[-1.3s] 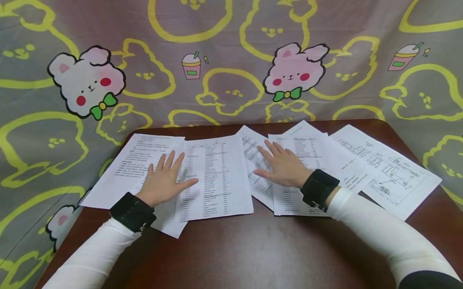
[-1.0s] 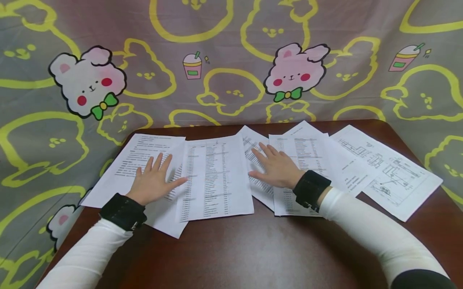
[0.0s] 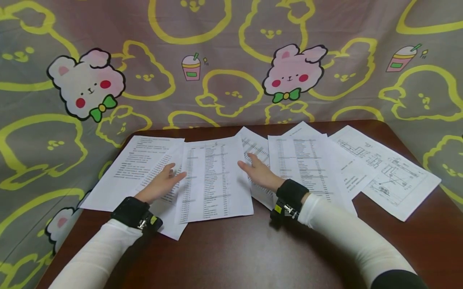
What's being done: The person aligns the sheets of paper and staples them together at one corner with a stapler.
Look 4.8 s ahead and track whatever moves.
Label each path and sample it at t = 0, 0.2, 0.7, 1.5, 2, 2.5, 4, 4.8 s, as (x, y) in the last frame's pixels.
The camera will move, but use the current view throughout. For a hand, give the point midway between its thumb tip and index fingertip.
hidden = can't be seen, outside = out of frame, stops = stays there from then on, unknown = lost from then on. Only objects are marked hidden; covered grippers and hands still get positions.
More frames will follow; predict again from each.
sheet printed with a table: (214, 178) (214, 178) (216, 178) (216, 176) (221, 174) (234, 174) (254, 187) (253, 187)
left hand: (172, 167) (173, 166) (172, 165) (177, 169) (182, 168) (194, 168) (213, 180) (211, 181)
right hand: (234, 156) (233, 157) (236, 159) (234, 165) (242, 163) (255, 164) (273, 176) (274, 176)

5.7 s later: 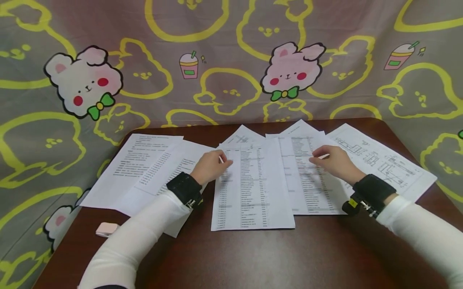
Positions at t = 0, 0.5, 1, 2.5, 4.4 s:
sheet printed with a table: (305, 173) (305, 173) (305, 173) (317, 168) (332, 161)
left hand: (220, 163) (234, 160) (246, 161) (277, 160) (288, 167)
right hand: (298, 158) (314, 157) (323, 157) (330, 163) (352, 157)

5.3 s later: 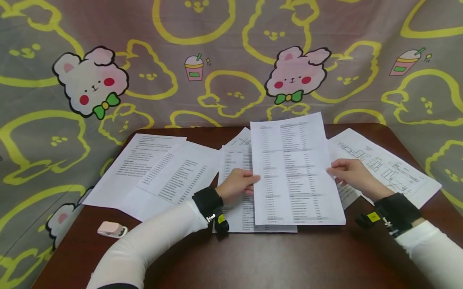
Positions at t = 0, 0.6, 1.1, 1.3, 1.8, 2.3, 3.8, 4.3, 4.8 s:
sheet printed with a table: (294, 172) (265, 172) (254, 179) (253, 182) (253, 185) stops
left hand: (250, 177) (224, 174) (215, 183) (213, 186) (212, 187) (212, 189) (210, 185) (200, 178) (185, 174)
right hand: (312, 168) (286, 169) (275, 175) (273, 178) (273, 181) (275, 183) (270, 174) (262, 167) (253, 163)

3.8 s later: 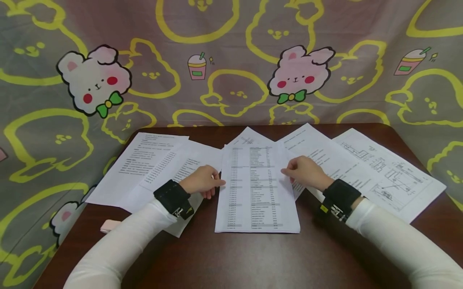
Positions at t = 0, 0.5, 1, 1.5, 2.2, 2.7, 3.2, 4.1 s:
left hand: (212, 184) (202, 178) (187, 173) (171, 171) (143, 166) (132, 167) (125, 169) (118, 174)
right hand: (272, 174) (264, 166) (255, 162) (241, 166) (228, 166) (221, 166) (215, 167) (201, 170)

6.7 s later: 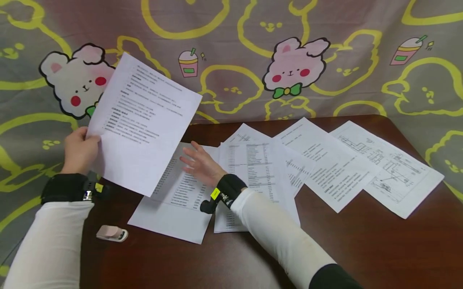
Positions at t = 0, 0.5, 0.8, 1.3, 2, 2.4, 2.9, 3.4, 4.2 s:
sheet with text paragraphs: hidden (163, 137) (167, 141) (179, 143) (201, 138) (218, 139) (240, 146) (255, 150) (259, 168)
right hand: (181, 145) (169, 148) (174, 152) (191, 150) (216, 143) (232, 141) (253, 145) (268, 148) (271, 164)

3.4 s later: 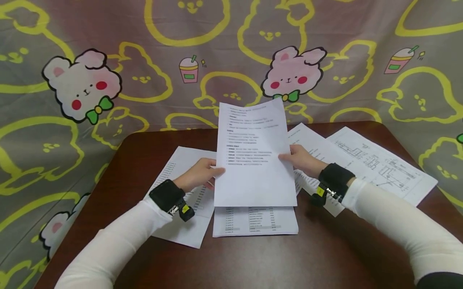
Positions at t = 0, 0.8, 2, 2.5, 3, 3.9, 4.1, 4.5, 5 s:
sheet with text paragraphs: (254, 154) (258, 172) (254, 187) stops
left hand: (216, 168) (218, 189) (212, 204) (212, 204) (211, 204) (204, 193) (199, 191) (188, 187) (173, 181)
right hand: (266, 152) (270, 168) (268, 181) (269, 183) (272, 183) (270, 175) (268, 174) (262, 172) (251, 169)

